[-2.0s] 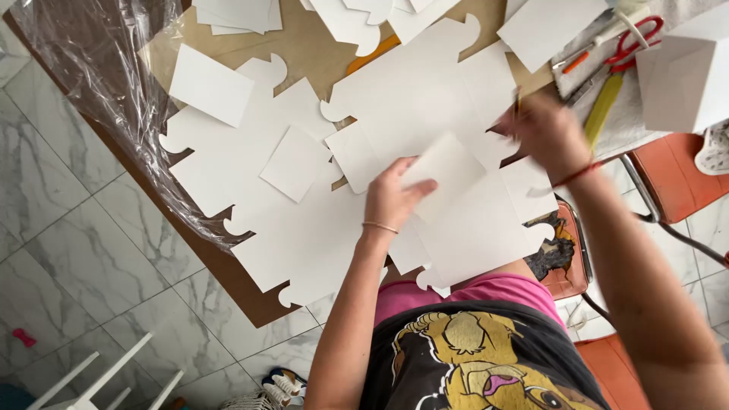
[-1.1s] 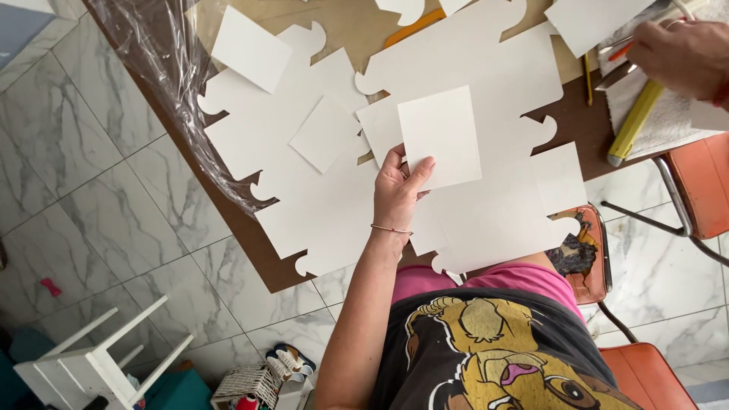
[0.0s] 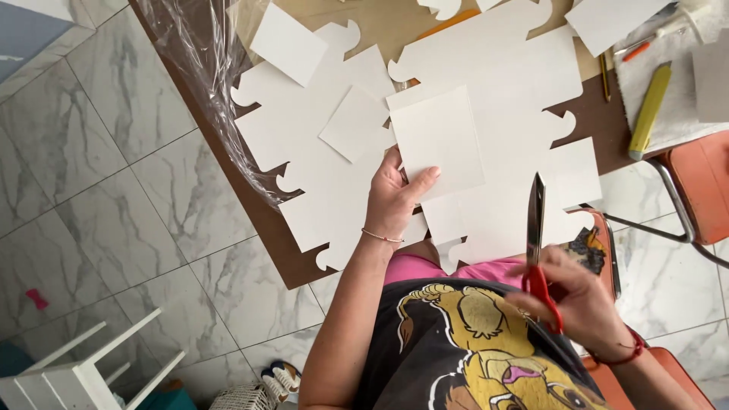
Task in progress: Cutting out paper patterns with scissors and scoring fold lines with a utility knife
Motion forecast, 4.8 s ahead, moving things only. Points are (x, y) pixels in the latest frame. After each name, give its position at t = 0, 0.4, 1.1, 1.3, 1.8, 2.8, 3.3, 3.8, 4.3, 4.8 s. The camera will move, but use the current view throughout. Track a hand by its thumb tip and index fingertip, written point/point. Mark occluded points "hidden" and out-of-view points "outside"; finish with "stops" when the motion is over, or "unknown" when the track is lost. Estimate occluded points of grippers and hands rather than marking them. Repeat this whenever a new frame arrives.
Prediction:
small white rectangular card: (439, 143) (426, 133) (444, 134) (447, 134) (451, 137) (454, 138) (476, 154) (482, 151) (506, 152) (467, 165)
red-handled scissors: (535, 262) (509, 235) (497, 210) (501, 209) (505, 211) (509, 206) (525, 194) (530, 190) (555, 175) (549, 215)
left hand: (436, 170)/(423, 145) (430, 157)/(413, 140) (444, 157)/(427, 138) (448, 157)/(432, 138) (456, 160)/(437, 144) (460, 159)/(443, 146) (480, 174)/(466, 161) (485, 170)/(471, 157) (507, 172)/(494, 160) (460, 164)/(460, 127)
right hand: (511, 301)/(508, 284) (484, 272)/(495, 257) (486, 249)/(478, 224) (488, 245)/(482, 219) (492, 247)/(482, 223) (486, 247)/(490, 227) (491, 222)/(498, 218) (498, 221)/(500, 211) (516, 215)/(519, 203) (540, 261)/(523, 235)

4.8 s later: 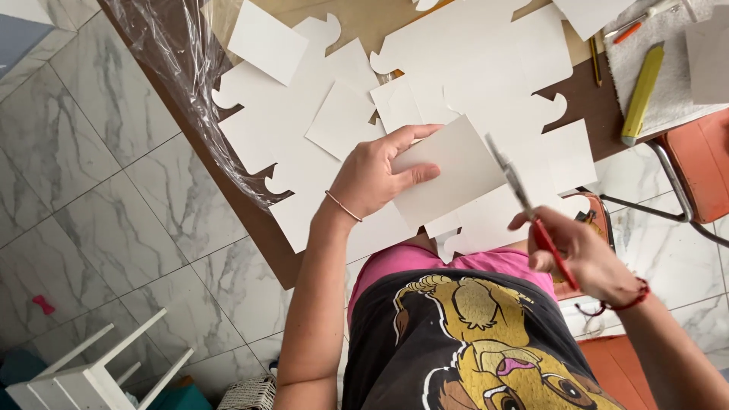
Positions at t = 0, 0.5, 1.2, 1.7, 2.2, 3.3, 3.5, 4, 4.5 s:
small white rectangular card: (447, 170) (446, 177) (445, 177) (450, 184) (479, 175) (464, 152) (440, 134) (433, 135) (431, 134)
red-handled scissors: (532, 216) (517, 222) (513, 220) (515, 214) (593, 161) (585, 165) (521, 201) (503, 202) (499, 199)
left hand: (438, 170)/(439, 130) (440, 174)/(443, 136) (437, 176)/(442, 136) (445, 180)/(451, 141) (444, 176)/(442, 133) (469, 186)/(465, 185) (450, 168)/(446, 162) (441, 164)/(439, 157) (441, 162)/(438, 155)
right hand: (527, 259)/(510, 233) (510, 259)/(495, 238) (496, 255)/(499, 242) (500, 253)/(500, 243) (525, 184)/(553, 187) (540, 191)/(537, 193) (523, 242)/(494, 217) (495, 241)/(481, 214) (489, 238)/(476, 211)

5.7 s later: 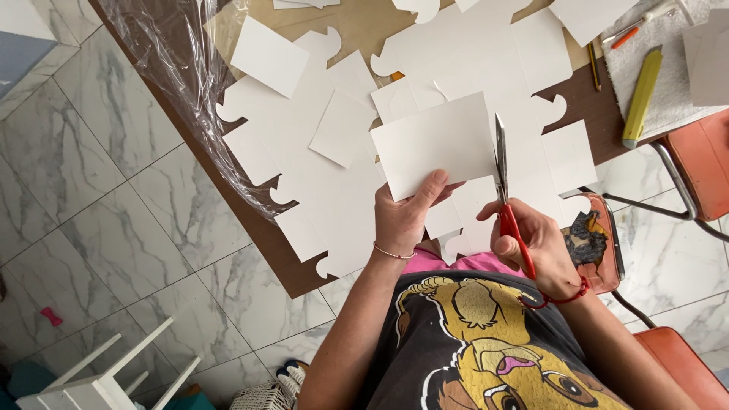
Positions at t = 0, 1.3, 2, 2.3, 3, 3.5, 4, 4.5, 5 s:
small white rectangular card: (434, 145) (432, 142) (433, 143) (446, 152) (459, 159) (486, 170) (471, 162) (431, 146) (431, 147)
red-handled scissors: (505, 202) (501, 204) (501, 200) (508, 191) (549, 180) (596, 146) (550, 179) (495, 224) (492, 222)
left hand: (443, 173)/(440, 165) (443, 170)/(442, 164) (443, 171)/(441, 169) (462, 180)/(456, 174) (469, 181)/(465, 183) (481, 204)/(472, 205) (437, 170)/(428, 179) (407, 142)/(399, 138) (406, 142)/(398, 138)
right hand: (496, 240)/(485, 213) (485, 241)/(483, 214) (478, 238)/(483, 217) (479, 222)/(484, 208) (511, 202)/(516, 201) (540, 174)/(548, 169) (502, 213)/(508, 209) (490, 265)/(472, 241) (483, 261)/(470, 236)

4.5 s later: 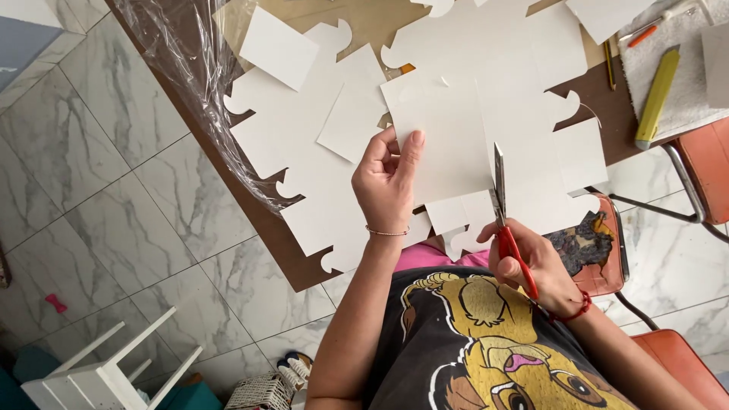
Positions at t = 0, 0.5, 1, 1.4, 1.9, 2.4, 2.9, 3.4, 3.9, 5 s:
small white rectangular card: (442, 143) (441, 144) (440, 143) (440, 145) (442, 146) (451, 151) (453, 151) (453, 152) (471, 161) (502, 181)
red-handled scissors: (503, 223) (501, 222) (500, 219) (500, 218) (502, 217) (508, 216) (508, 212) (508, 210) (518, 204) (627, 165)
left hand: (418, 138)/(409, 134) (417, 138)/(408, 134) (414, 140)/(408, 138) (416, 141)/(410, 139) (417, 141)/(411, 141) (423, 146)/(416, 143) (428, 146)/(421, 145) (430, 146)/(423, 145) (444, 152)/(439, 150) (477, 186)/(465, 150)
right hand: (498, 264)/(480, 240) (491, 260)/(477, 234) (489, 257)/(477, 231) (486, 257)/(483, 233) (485, 257)/(487, 233) (495, 259)/(484, 227) (490, 254)/(487, 227) (487, 251)/(491, 225) (491, 235)/(490, 222) (561, 176)/(572, 187)

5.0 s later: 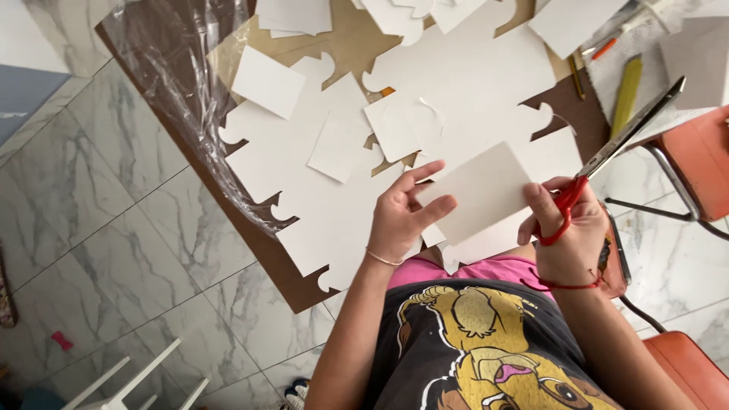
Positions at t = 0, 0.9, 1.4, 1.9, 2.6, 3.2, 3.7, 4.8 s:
small white rectangular card: (476, 192) (477, 175) (473, 175) (460, 194) (432, 148) stops
red-handled scissors: (588, 171) (585, 172) (578, 167) (569, 164) (502, 215) (496, 218) stops
left hand: (450, 199)/(441, 166) (422, 182)/(430, 186) (414, 181)/(424, 175) (424, 179)/(429, 170) (424, 183)/(410, 178) (425, 176)/(415, 167) (420, 176)/(411, 168) (420, 177)/(413, 173)
right hand: (530, 185)/(542, 194) (531, 190)/(544, 191) (526, 189)/(539, 189) (514, 194)/(528, 192) (497, 208)/(499, 201) (486, 250)/(476, 235) (485, 250)/(476, 231) (478, 252)/(481, 237)

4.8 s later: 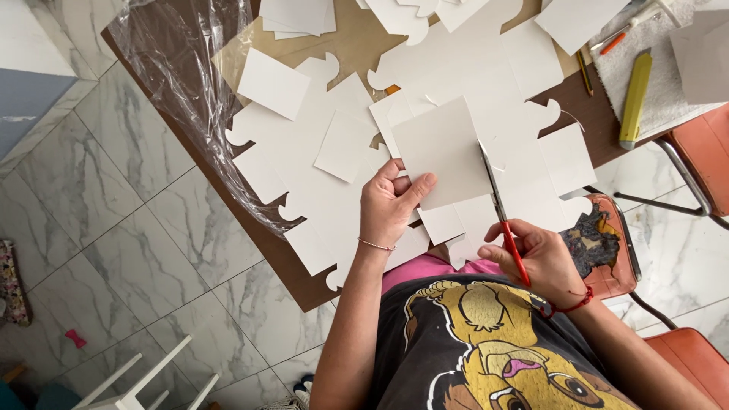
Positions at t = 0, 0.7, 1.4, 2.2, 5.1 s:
small white rectangular card: (442, 153) (466, 172) (464, 169) (420, 164) (381, 198)
red-handled scissors: (501, 214) (510, 205) (552, 179) (583, 138) (607, 73)
large white box template with hooked tabs: (482, 118) (482, 118) (482, 118) (482, 118) (629, 242)
left hand: (427, 178)/(419, 175) (453, 192)/(447, 183) (450, 189)/(444, 178) (402, 177)/(372, 147) (373, 181)/(380, 191)
right hand: (485, 253)/(488, 238) (489, 233)/(488, 218) (518, 203)/(521, 196) (544, 181)/(568, 177) (689, 171)/(699, 167)

